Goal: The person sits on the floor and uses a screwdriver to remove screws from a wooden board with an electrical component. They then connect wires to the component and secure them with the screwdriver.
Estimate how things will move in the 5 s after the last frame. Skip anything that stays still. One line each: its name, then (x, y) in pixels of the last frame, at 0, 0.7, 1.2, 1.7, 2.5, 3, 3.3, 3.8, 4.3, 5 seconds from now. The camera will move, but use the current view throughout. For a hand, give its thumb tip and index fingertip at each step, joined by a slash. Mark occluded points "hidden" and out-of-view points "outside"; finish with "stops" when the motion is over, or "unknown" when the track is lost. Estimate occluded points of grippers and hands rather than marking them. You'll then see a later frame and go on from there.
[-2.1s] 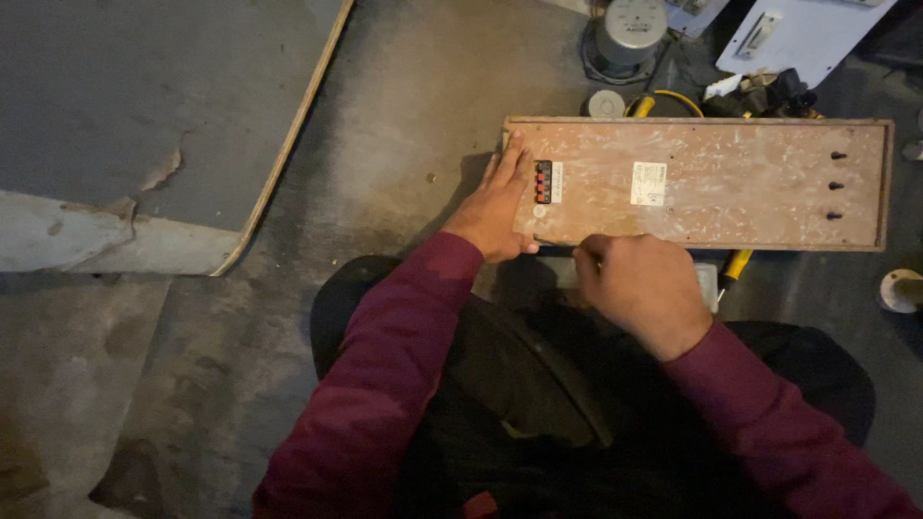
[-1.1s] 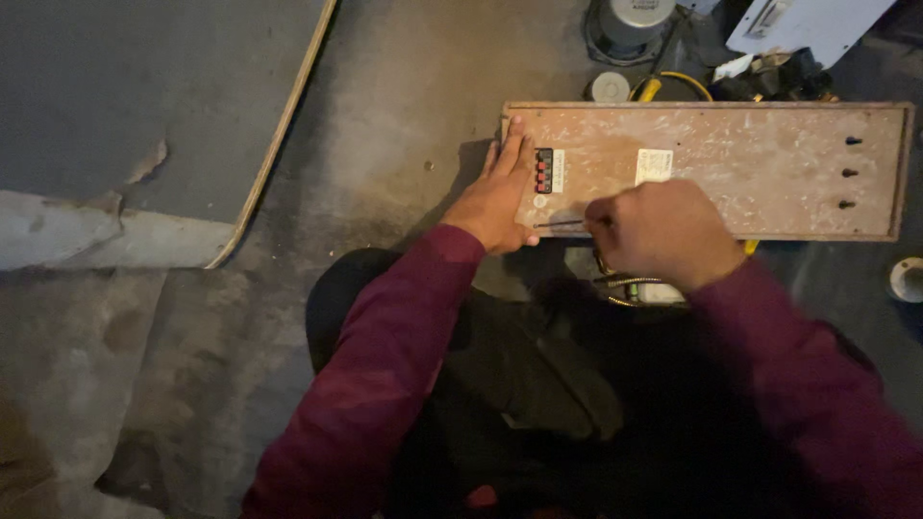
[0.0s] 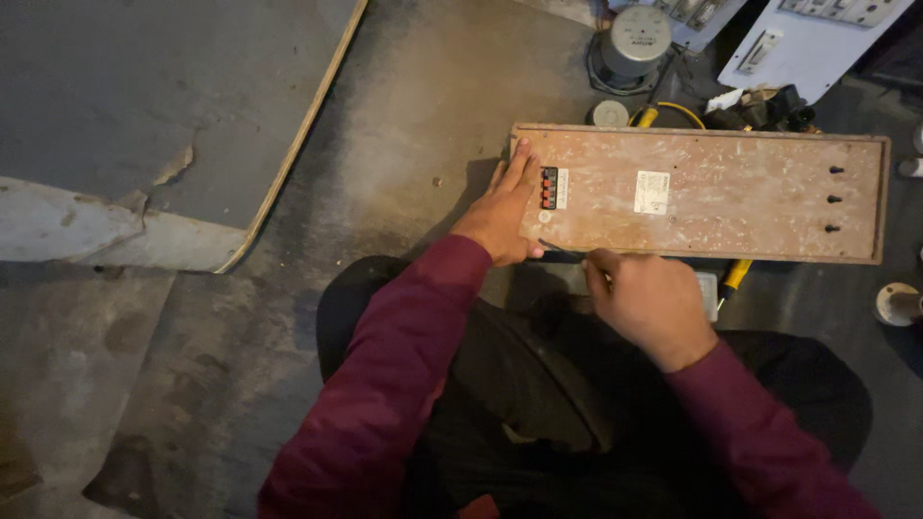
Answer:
black and yellow screwdriver: (591, 261) (590, 255) (587, 253) (553, 228) (571, 234) (664, 272) (709, 255) (709, 248) (670, 251) (693, 251)
left hand: (540, 256)/(536, 158) (541, 258)/(537, 156) (541, 257)/(540, 157) (540, 217)/(539, 144) (518, 255)/(553, 190) (613, 283)/(636, 240) (647, 268)/(668, 219) (658, 226)/(667, 202) stops
right hand: (587, 268)/(599, 267) (584, 258)/(596, 268) (582, 254)/(600, 268) (545, 233)/(558, 221) (575, 254)/(575, 241) (648, 268)/(657, 263) (709, 258)/(710, 250) (719, 251)/(716, 245) (677, 257)/(670, 271) (702, 252)/(694, 261)

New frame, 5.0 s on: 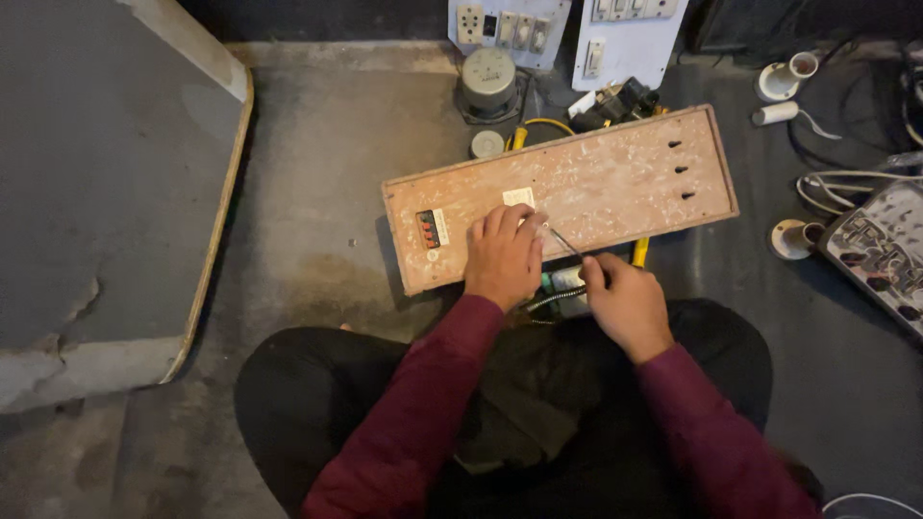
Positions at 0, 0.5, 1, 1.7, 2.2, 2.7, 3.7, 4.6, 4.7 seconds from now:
wooden speaker box with terminals: (560, 198) (562, 200) (562, 199) (564, 200) (562, 202) (565, 206) (482, 198) (488, 217) (490, 207)
black and yellow screwdriver: (584, 259) (586, 251) (573, 262) (580, 256) (579, 254) (584, 256) (666, 263) (648, 252) (639, 259)
left hand: (540, 243)/(545, 217) (542, 241)/(543, 227) (541, 241)/(541, 222) (542, 237)/(544, 225) (542, 235)/(543, 228) (549, 264)/(545, 241) (494, 276)/(502, 254) (576, 299)/(586, 286) (574, 295)/(588, 283)
right hand: (590, 259)/(590, 268) (588, 251)/(598, 262) (575, 260)/(575, 279) (582, 253)/(585, 267) (578, 249)/(586, 272) (586, 257)/(592, 264) (651, 267)/(650, 259) (644, 257)/(646, 244) (639, 263)/(643, 248)

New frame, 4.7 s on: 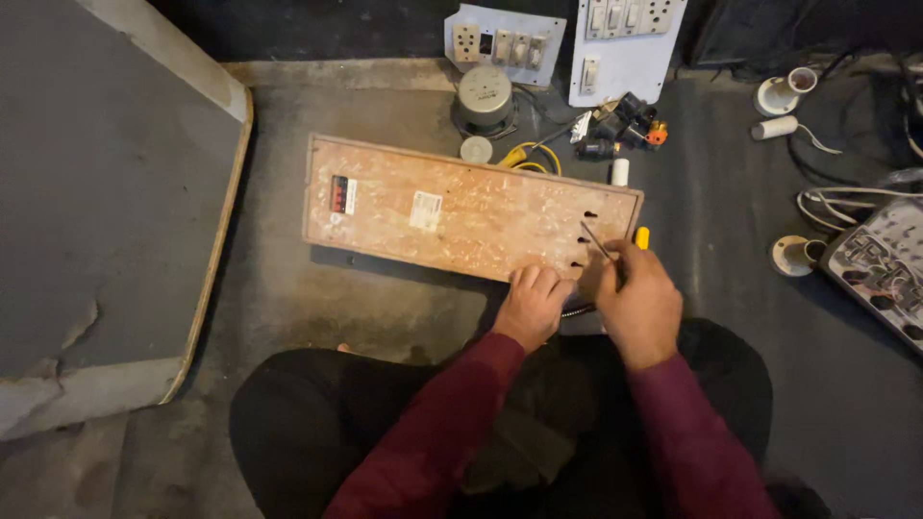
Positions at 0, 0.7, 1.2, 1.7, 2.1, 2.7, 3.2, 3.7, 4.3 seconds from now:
wooden speaker box with terminals: (470, 215) (466, 216) (469, 212) (469, 212) (467, 209) (466, 209) (469, 205) (473, 206) (472, 182)
black and yellow screwdriver: (610, 257) (597, 300) (617, 250) (615, 243) (623, 224) (651, 203) (628, 262) (636, 276) (626, 246)
left hand: (558, 298)/(570, 286) (567, 290)/(568, 278) (561, 274)/(562, 241) (568, 264)/(562, 218) (569, 260)/(564, 212) (577, 276)/(572, 215) (569, 279)/(579, 231) (564, 276)/(581, 241) (363, 193)/(331, 153)
right hand: (611, 259)/(613, 245) (594, 300)/(598, 291) (614, 249)/(629, 231) (606, 244)/(616, 229) (624, 229)/(628, 215) (654, 209)/(668, 190) (627, 254)/(644, 240) (625, 270)/(648, 260) (610, 239)/(614, 234)

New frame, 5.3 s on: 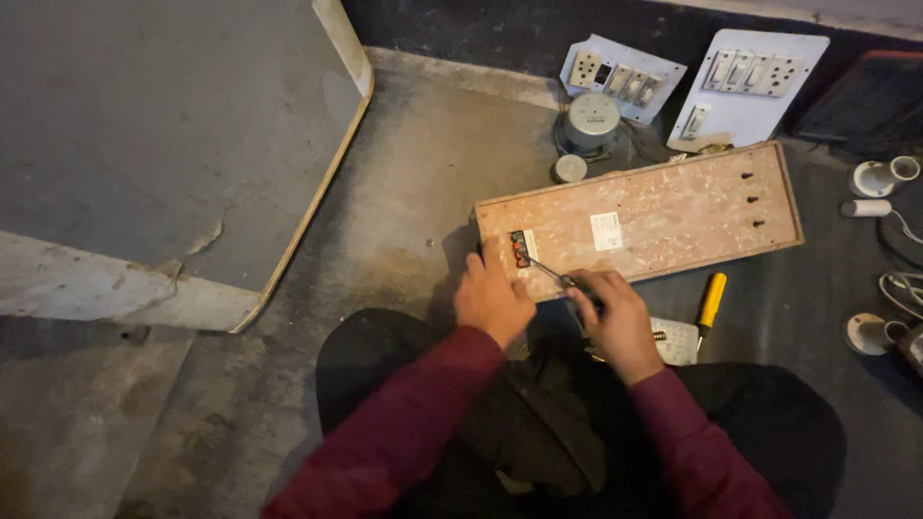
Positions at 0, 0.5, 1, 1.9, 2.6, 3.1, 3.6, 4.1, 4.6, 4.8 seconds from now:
black and yellow screwdriver: (570, 284) (580, 269) (543, 236) (536, 235) (522, 213) (523, 224) (543, 220) (534, 219) (538, 227) (546, 225)
left hand: (519, 288)/(490, 240) (521, 266)/(504, 193) (523, 263)/(505, 192) (515, 259)/(507, 196) (515, 261)/(508, 219) (516, 264)/(506, 208) (520, 271)/(508, 206) stops
right hand: (574, 289)/(577, 274) (584, 269)/(584, 266) (542, 243)/(544, 229) (533, 236)/(536, 231) (515, 215)/(527, 215) (529, 232)/(539, 231) (552, 233)/(549, 227) (551, 233)/(554, 230) (543, 238)/(553, 238) (539, 221)/(537, 243)

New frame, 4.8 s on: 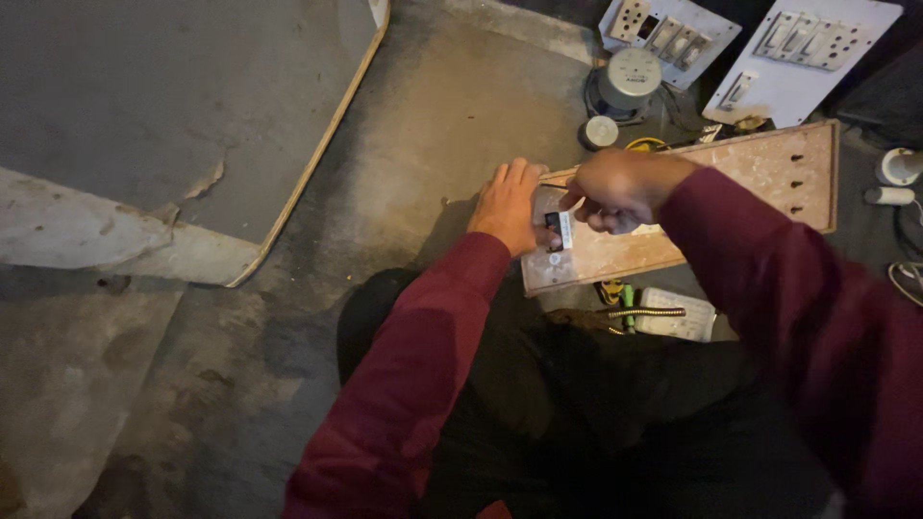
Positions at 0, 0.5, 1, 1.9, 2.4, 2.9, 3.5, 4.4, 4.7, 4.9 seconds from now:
black and yellow screwdriver: (580, 190) (572, 190) (566, 183) (591, 303) (583, 305) (581, 304) (562, 310) (579, 293) stops
left hand: (551, 242)/(543, 172) (546, 242)/(544, 173) (550, 240)/(536, 178) (546, 276)/(550, 168) (543, 280)/(556, 176) (545, 280)/(557, 175) (543, 278)/(560, 174) (544, 277)/(560, 178) (543, 274)/(561, 180) (539, 268)/(563, 181)
right hand: (573, 186)/(568, 210) (567, 204)/(575, 198) (568, 196)/(577, 192) (586, 310)/(584, 293) (580, 311)/(576, 291) (579, 309)/(577, 293) (563, 308)/(547, 304) (568, 297)/(571, 312) (555, 314)/(562, 311) (573, 306)/(588, 313)

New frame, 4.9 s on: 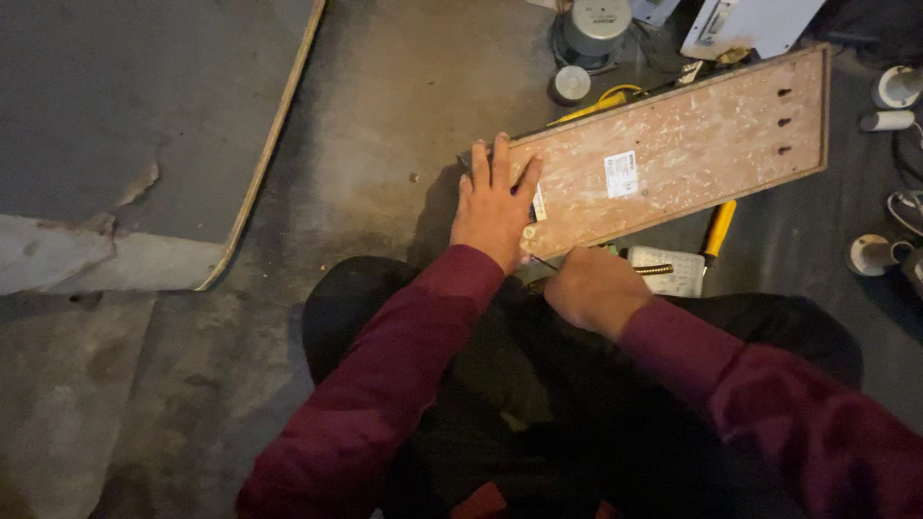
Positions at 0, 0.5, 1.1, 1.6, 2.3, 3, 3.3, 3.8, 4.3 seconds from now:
black and yellow screwdriver: (564, 272) (560, 272) (571, 266) (574, 264) (577, 258) (577, 267) (574, 257) (572, 250) (557, 256)
left hand: (522, 247)/(539, 150) (526, 259)/(538, 150) (529, 256)/(541, 146) (529, 252)/(541, 145) (530, 251)/(543, 147) (534, 252)/(545, 146) (532, 250)/(542, 148) (526, 242)/(542, 145) (522, 197)/(547, 138)
right hand: (560, 286)/(578, 290) (563, 287)/(575, 276) (571, 269)/(565, 282) (570, 267)/(584, 273) (577, 272)/(593, 272) (570, 261)/(566, 286) (576, 273)/(585, 277) (569, 261)/(586, 258) (556, 263)/(568, 263)

